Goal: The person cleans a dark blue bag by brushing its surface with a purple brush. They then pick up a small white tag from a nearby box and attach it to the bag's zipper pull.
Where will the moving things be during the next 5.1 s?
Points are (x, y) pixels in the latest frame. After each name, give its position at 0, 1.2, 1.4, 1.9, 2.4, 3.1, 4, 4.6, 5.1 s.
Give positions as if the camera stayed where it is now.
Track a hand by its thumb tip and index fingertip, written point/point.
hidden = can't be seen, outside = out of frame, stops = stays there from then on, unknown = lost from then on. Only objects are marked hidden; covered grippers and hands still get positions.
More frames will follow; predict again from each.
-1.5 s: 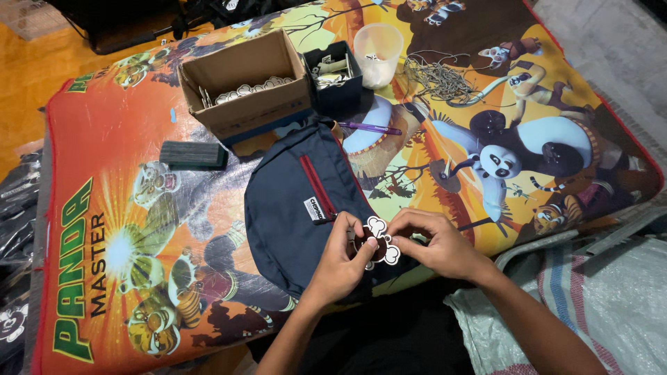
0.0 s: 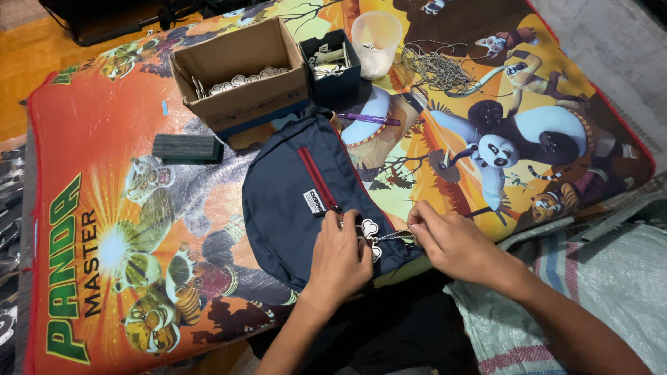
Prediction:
white and black bear-shaped tag: (365, 241) (347, 238) (346, 237) (345, 237) (344, 235) (342, 232) (340, 230) (340, 232) (363, 250)
thin grey tag string: (396, 235) (391, 229) (388, 229) (388, 228) (393, 226) (394, 226) (392, 221) (396, 222) (389, 217)
left hand: (363, 247)/(355, 214) (396, 232)/(394, 229) (398, 231)/(398, 228) (393, 230)/(393, 229) (391, 230)/(391, 229) (385, 226)/(389, 226) (393, 228)/(386, 230) (389, 225)/(392, 229) (388, 224)/(387, 213)
right hand: (413, 229)/(413, 226) (408, 231)/(410, 231) (402, 233)/(404, 230) (408, 248)/(412, 239) (405, 241)/(409, 236) (402, 228)/(409, 233) (398, 232)/(409, 230) (401, 233)/(408, 233) (395, 222)/(392, 217)

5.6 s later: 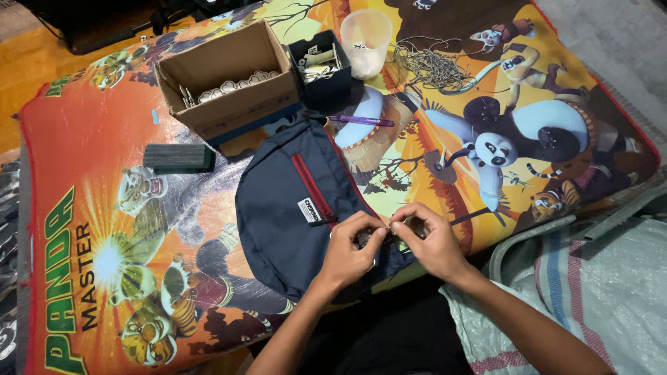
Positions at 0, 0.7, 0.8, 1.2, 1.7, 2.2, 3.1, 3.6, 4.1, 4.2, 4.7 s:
white and black bear-shaped tag: (356, 244) (354, 243) (354, 244) (361, 260) (360, 262) stops
thin grey tag string: (388, 226) (385, 225) (384, 226) hidden hidden hidden hidden (381, 241) hidden hidden hidden
left hand: (386, 228)/(388, 232) (386, 227)/(388, 232) (383, 226)/(385, 231) (380, 231)/(383, 234) (379, 236)/(377, 232) (376, 229)/(382, 229) (380, 231)/(382, 231) (376, 233)/(378, 232) stops
right hand: (393, 223)/(391, 220) (390, 224)/(384, 223) (388, 228)/(382, 226) (385, 231)/(379, 232) (379, 230)/(382, 230) (380, 232)/(382, 232) (383, 235)/(388, 240) (387, 228)/(387, 236) (375, 230)/(383, 233) (375, 234)/(378, 239) (375, 232)/(383, 232)

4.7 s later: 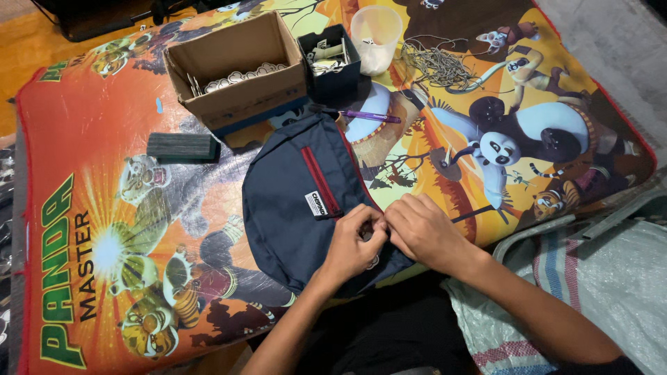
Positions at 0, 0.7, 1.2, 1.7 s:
white and black bear-shaped tag: (370, 258) (369, 256) (349, 241) (346, 254)
thin grey tag string: hidden hidden (388, 234) (377, 242)
left hand: (386, 226)/(384, 227) (384, 225)/(385, 230) (380, 228)/(379, 233) (406, 310)/(407, 290)
right hand: (386, 224)/(394, 224) (393, 220)/(398, 224) (389, 219)/(397, 220) (300, 166)/(291, 146)

